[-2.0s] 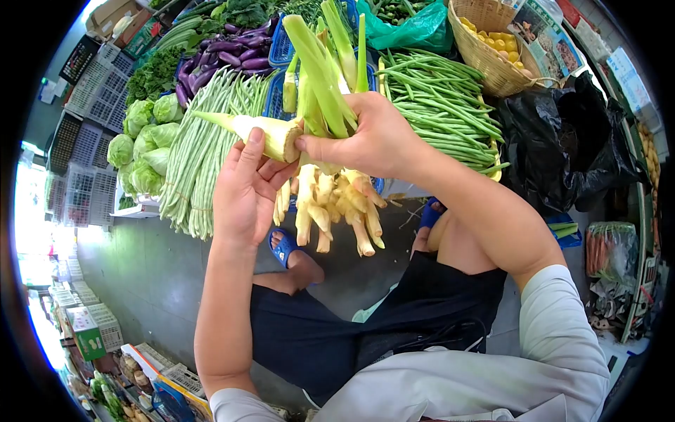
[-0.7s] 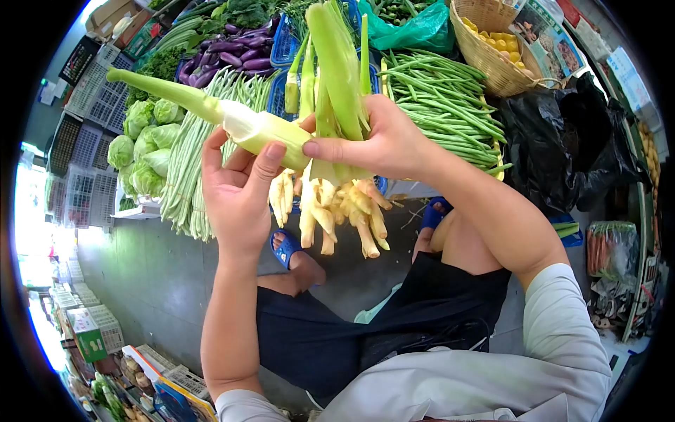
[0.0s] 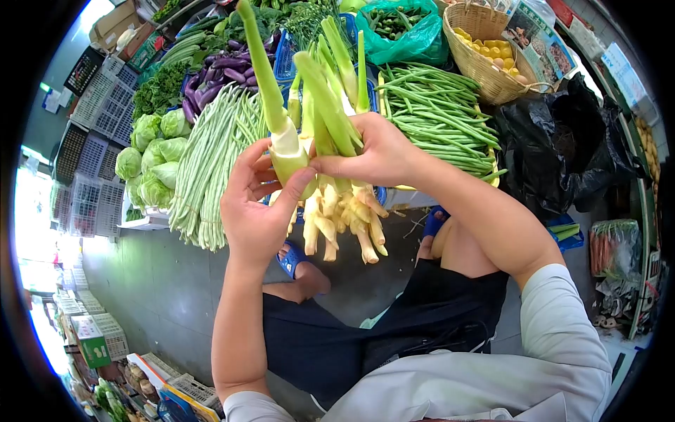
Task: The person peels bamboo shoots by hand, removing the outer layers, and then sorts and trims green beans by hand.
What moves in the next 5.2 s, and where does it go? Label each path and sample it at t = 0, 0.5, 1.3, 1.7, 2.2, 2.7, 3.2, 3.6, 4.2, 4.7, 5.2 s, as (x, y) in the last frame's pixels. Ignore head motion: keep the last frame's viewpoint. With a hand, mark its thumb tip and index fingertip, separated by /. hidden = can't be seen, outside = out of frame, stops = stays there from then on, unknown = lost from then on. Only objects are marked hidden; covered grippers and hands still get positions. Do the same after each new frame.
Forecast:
pale green bamboo shoot: (289, 159) (308, 169) (312, 194) (345, 219) (317, 225) (321, 225) (263, 185) (274, 220) (272, 193) (296, 178) (313, 195)
bunch of green bamboo shoot husks: (331, 114) (356, 90) (360, 115) (350, 119) (365, 129) (364, 129) (553, 172) (605, 240) (554, 228) (562, 231) (562, 231)
left hand: (306, 174)/(275, 141) (317, 178)/(298, 155) (331, 197)/(315, 179) (346, 215)/(334, 194) (323, 192)/(314, 188) (326, 197)/(316, 187) (294, 157)/(288, 157) (310, 181)/(307, 188) (304, 178)/(286, 175) (298, 181)/(277, 165) (315, 209)/(300, 194)
right hand: (317, 170)/(318, 159) (325, 131)/(322, 128) (309, 183)/(323, 159) (317, 184)/(316, 173) (332, 173)/(326, 170) (330, 177)/(326, 173) (502, 198)/(503, 182) (599, 222)/(596, 228) (560, 224)/(562, 226) (333, 232)/(337, 166) (287, 214)/(326, 197)

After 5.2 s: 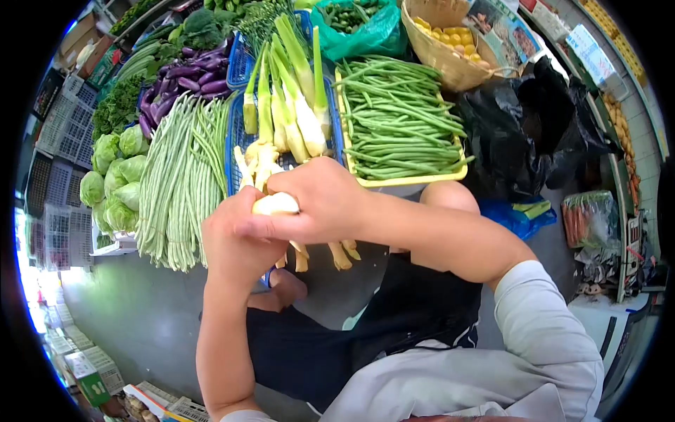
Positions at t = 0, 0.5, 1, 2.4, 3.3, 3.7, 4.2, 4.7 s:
pale green bamboo shoot: (275, 207) (293, 210) (562, 194) hidden hidden hidden hidden hidden
handful of green beans: hidden hidden hidden (411, 107) (398, 118) (407, 147) hidden hidden
left hand: (279, 220)/(262, 207) (308, 214)/(289, 208) (338, 197)/(310, 121) (389, 140)/(385, 103) (381, 130)/(383, 109) (387, 159)/(379, 130) (386, 165)/(383, 131) (385, 151)/(376, 133)
right hand: (250, 232)/(290, 208) (276, 202)/(295, 215) (569, 201)/(561, 209) (413, 123)/(401, 100) (412, 135)/(392, 106) (416, 162)/(397, 126) (400, 82)/(401, 82) (409, 96)/(414, 92)

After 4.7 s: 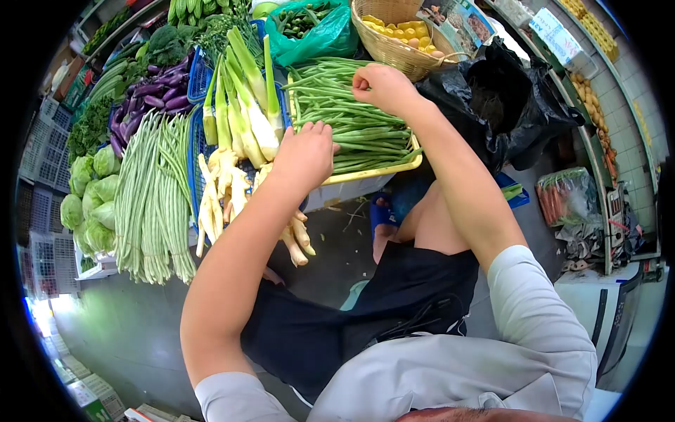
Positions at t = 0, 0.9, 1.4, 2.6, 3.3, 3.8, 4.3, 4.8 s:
single green bean: hidden (266, 73) (230, 88) (222, 91) (233, 88) (227, 90) (201, 99) (226, 94)
small handful of green beans: hidden hidden hidden hidden hidden (344, 94) (329, 95) (327, 105)
left hand: (334, 148)/(325, 131) (259, 90)/(254, 102) (235, 110)/(248, 129) (228, 108)/(245, 120) (238, 108)/(253, 122) (229, 110)/(245, 124) (209, 116)/(226, 129) (230, 110)/(245, 125)
right hand: (356, 92)/(360, 87) (341, 108)/(342, 92) (322, 98)/(325, 97) (373, 93)/(377, 96) (375, 104)/(371, 88) (347, 115)/(358, 85) (350, 104)/(353, 86) (297, 109)/(303, 90)

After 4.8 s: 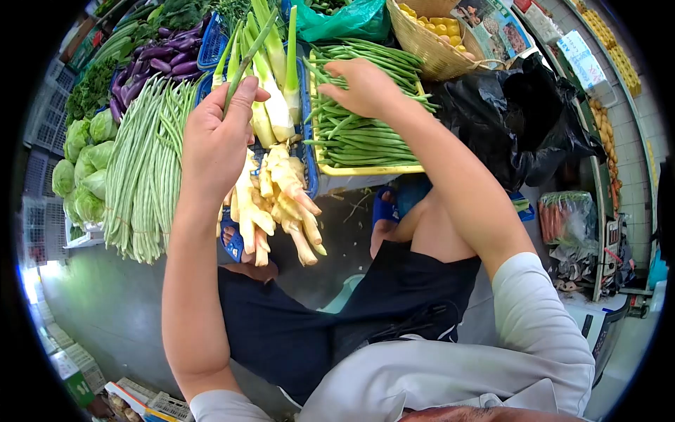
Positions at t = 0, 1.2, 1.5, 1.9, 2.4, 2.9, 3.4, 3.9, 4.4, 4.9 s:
single green bean: (248, 60) (219, 67) (228, 60) (260, 52) (244, 58) (231, 61) (214, 67) (207, 73) (200, 68) (189, 65)
a few green beans: hidden (362, 34) (371, 87) hidden hidden hidden hidden hidden hidden hidden
left hand: (251, 80)/(265, 99) (223, 89)/(239, 105) (231, 87)/(246, 105) (262, 76)/(275, 94) (247, 82)/(261, 102) (232, 91)/(247, 108) (215, 99)/(232, 115) (207, 106)/(226, 122) (201, 105)/(223, 121) (191, 101)/(215, 116)
right hand: (321, 89)/(329, 69) (361, 26)/(354, 20) (397, 89)/(389, 81) (373, 80)/(372, 59) (383, 72)/(374, 61) (383, 69)/(380, 68) (380, 75)/(370, 67) (372, 63)/(380, 38) (379, 64)/(377, 52) (386, 83)/(386, 69)

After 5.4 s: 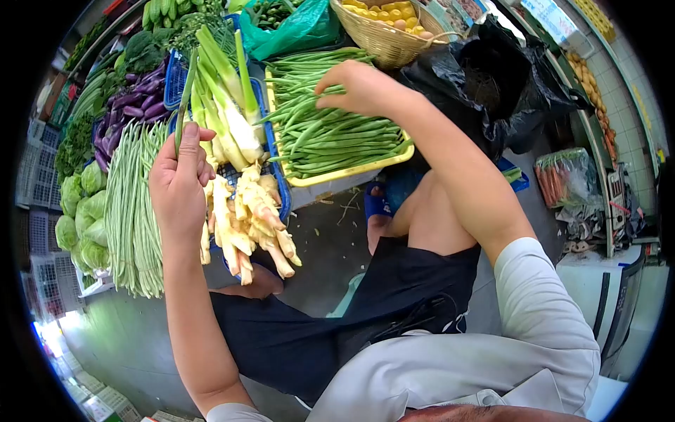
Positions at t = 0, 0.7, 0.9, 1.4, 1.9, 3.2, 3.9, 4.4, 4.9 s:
single green bean: (186, 97) (205, 97) (328, 146) (554, 189) hidden hidden hidden hidden hidden
bundle of green beans: hidden hidden hidden hidden hidden (321, 89) (229, 99) (215, 112) (187, 132)
left hand: (189, 124)/(210, 137) (209, 124)/(229, 134) (310, 189)/(314, 173) (279, 224)/(273, 175) (251, 158)/(247, 146) (260, 123)/(266, 117) (259, 85)/(272, 82) (204, 89)/(229, 84) (150, 109)/(177, 104)
right hand: (323, 102)/(321, 90) (309, 55)/(302, 42) (341, 123)/(322, 123) (563, 183)/(556, 185) (484, 161)/(482, 149) (338, 103)/(340, 78) (246, 146)/(243, 102) (233, 155)/(240, 105) (263, 72)/(222, 86)

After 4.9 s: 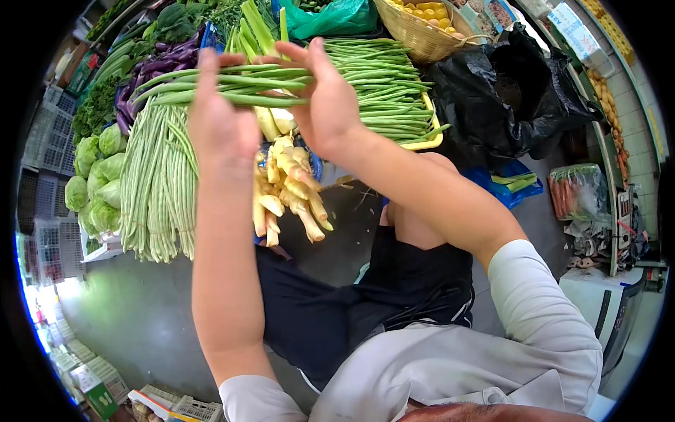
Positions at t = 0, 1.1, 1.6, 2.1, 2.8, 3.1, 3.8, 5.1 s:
bundle of green beans: (237, 85) (270, 109) (334, 50) (303, 50) (360, 77) (352, 88) hidden hidden
handful of green beans: hidden hidden hidden hidden hidden hidden (365, 119) (401, 59)
left hand: (202, 58)/(229, 59) (290, 98)/(306, 108) (229, 95)/(298, 79) (214, 76)/(289, 30) (266, 71)/(296, 84) (293, 57)/(311, 58) (299, 75)/(294, 68) (288, 78)/(289, 71)
right hand: (322, 41)/(277, 49) (299, 43)/(255, 89) outside/(341, 14) (242, 67)/(254, 59) (364, 92)/(377, 80) (361, 106)/(363, 76) (379, 141)/(370, 115) (379, 62)/(383, 59)

